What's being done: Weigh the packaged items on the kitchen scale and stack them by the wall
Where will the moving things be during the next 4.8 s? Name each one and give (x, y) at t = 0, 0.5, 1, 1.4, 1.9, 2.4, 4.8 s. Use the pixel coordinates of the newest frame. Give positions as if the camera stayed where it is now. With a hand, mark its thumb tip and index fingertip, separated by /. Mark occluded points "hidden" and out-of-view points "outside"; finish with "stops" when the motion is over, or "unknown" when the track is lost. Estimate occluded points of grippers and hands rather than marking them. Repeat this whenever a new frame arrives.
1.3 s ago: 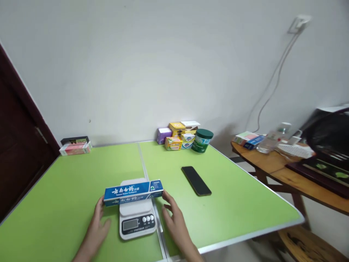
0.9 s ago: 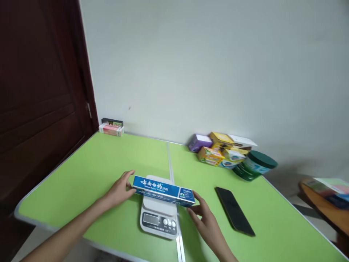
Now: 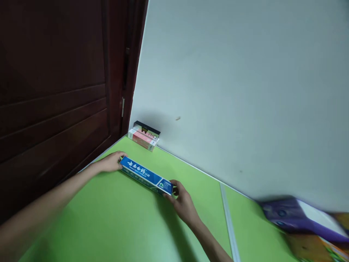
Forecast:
blue toothpaste box: (146, 175) (148, 159) (148, 159) (148, 159) (148, 159) (150, 156) (149, 137)
pink toothpaste box: (142, 140) (142, 140) (145, 139) (145, 142) (142, 168) (144, 162) hidden
black and silver R&O toothpaste box: (147, 130) (147, 130) (147, 130) (147, 130) (147, 130) (147, 130) (145, 142)
pale green toothpaste box: hidden hidden (147, 138) (147, 138) (147, 138) (147, 138) (141, 151)
left hand: (121, 167)/(129, 160) (128, 134)/(127, 126) (135, 135)/(136, 131) (133, 139)/(136, 132) (126, 160)/(130, 155) (136, 165)/(146, 148) (127, 128)/(130, 130)
right hand: (166, 194)/(168, 185) (162, 156)/(165, 149) (155, 149)/(154, 147) (157, 151)/(157, 148) (157, 182)/(158, 174) (158, 159)/(162, 151) (152, 156)/(162, 145)

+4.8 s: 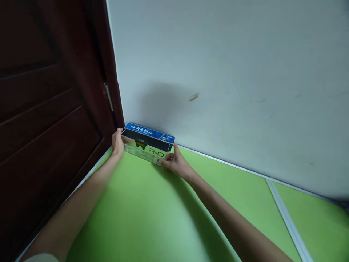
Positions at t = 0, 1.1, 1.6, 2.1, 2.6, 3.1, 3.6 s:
black and silver R&O toothpaste box: (145, 143) (145, 138) (145, 140) (145, 140) (146, 122) stops
pale green toothpaste box: (143, 154) (142, 149) (143, 150) (144, 151) (142, 145) stops
left hand: (118, 129)/(124, 128) (121, 124)/(127, 127) (119, 125)/(129, 129) (122, 132)/(125, 127) (130, 121)/(130, 112) (130, 123)/(134, 119) (124, 123)/(132, 124)
right hand: (158, 162)/(171, 141) (158, 156)/(170, 140) (158, 155)/(168, 144) (160, 154)/(164, 145) (161, 131)/(163, 122) (166, 132)/(167, 127) (164, 148)/(176, 139)

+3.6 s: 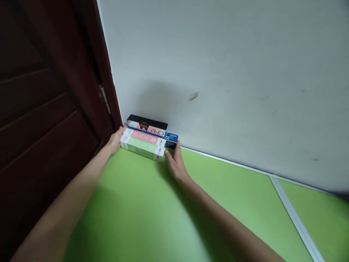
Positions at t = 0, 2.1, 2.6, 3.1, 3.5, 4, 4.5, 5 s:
blue toothpaste box: (154, 135) (166, 139) stops
left hand: (122, 125)/(130, 126) (162, 176)/(162, 159) (152, 174)/(159, 158) outside unknown

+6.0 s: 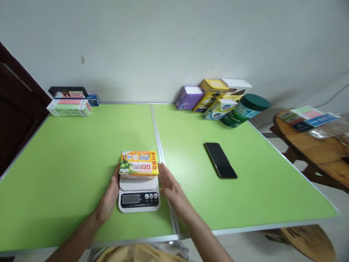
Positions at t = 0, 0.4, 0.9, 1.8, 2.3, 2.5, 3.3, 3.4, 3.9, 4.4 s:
orange and yellow soap pack: (139, 164) (139, 164) (126, 151) (63, 97) (62, 97) stops
left hand: (113, 174)/(122, 162) (124, 177)/(118, 148) (112, 165)/(113, 140) (47, 97)/(49, 92) (50, 99)/(46, 94) (64, 115)/(60, 107) (161, 182)/(178, 171) (172, 181)/(186, 170) (216, 125)/(224, 118) (227, 102)/(227, 94)
right hand: (162, 187)/(163, 160) (164, 178)/(165, 152) unknown

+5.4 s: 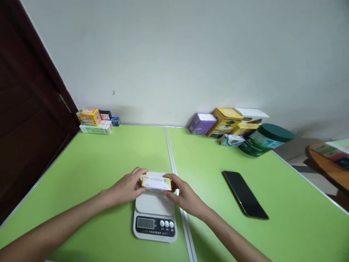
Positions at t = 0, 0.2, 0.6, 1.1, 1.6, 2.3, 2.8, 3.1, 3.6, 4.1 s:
white and yellow soap box: (157, 182) (155, 185) (156, 184) (114, 153) (90, 136) (87, 133) stops
left hand: (143, 191)/(148, 175) (141, 194)/(144, 173) (140, 194)/(144, 180) (103, 158)/(105, 148) (84, 137)/(83, 133) unknown
right hand: (167, 193)/(163, 179) (175, 195)/(171, 176) (162, 192)/(160, 180) (116, 155)/(117, 149) (93, 137)/(93, 132) (96, 137)/(94, 130) unknown

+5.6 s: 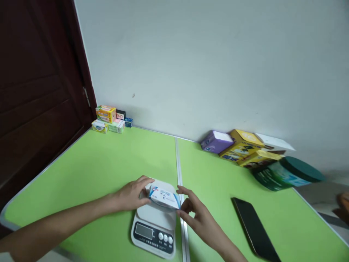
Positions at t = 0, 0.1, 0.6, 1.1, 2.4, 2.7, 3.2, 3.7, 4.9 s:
white and blue soap box: (164, 197) (166, 197) (132, 139) (116, 130) stops
purple tissue pack: (216, 142) (216, 142) (216, 142) (216, 142) (216, 142) (216, 142) (219, 141) (203, 184) (152, 170)
left hand: (149, 202)/(156, 183) (150, 201)/(156, 186) (116, 144)/(110, 133) (114, 134)/(100, 125) (203, 220)/(213, 212) (230, 164)/(234, 154) (228, 145)/(231, 137) (224, 178)/(211, 163) (127, 173)/(128, 152)
right hand: (180, 208)/(177, 191) (173, 204)/(170, 194) (133, 140)/(134, 137) (121, 132)/(121, 127) (220, 226)/(208, 210) (245, 188)/(239, 173) (232, 166)/(230, 156) (240, 190)/(228, 172) (145, 173)/(146, 159)

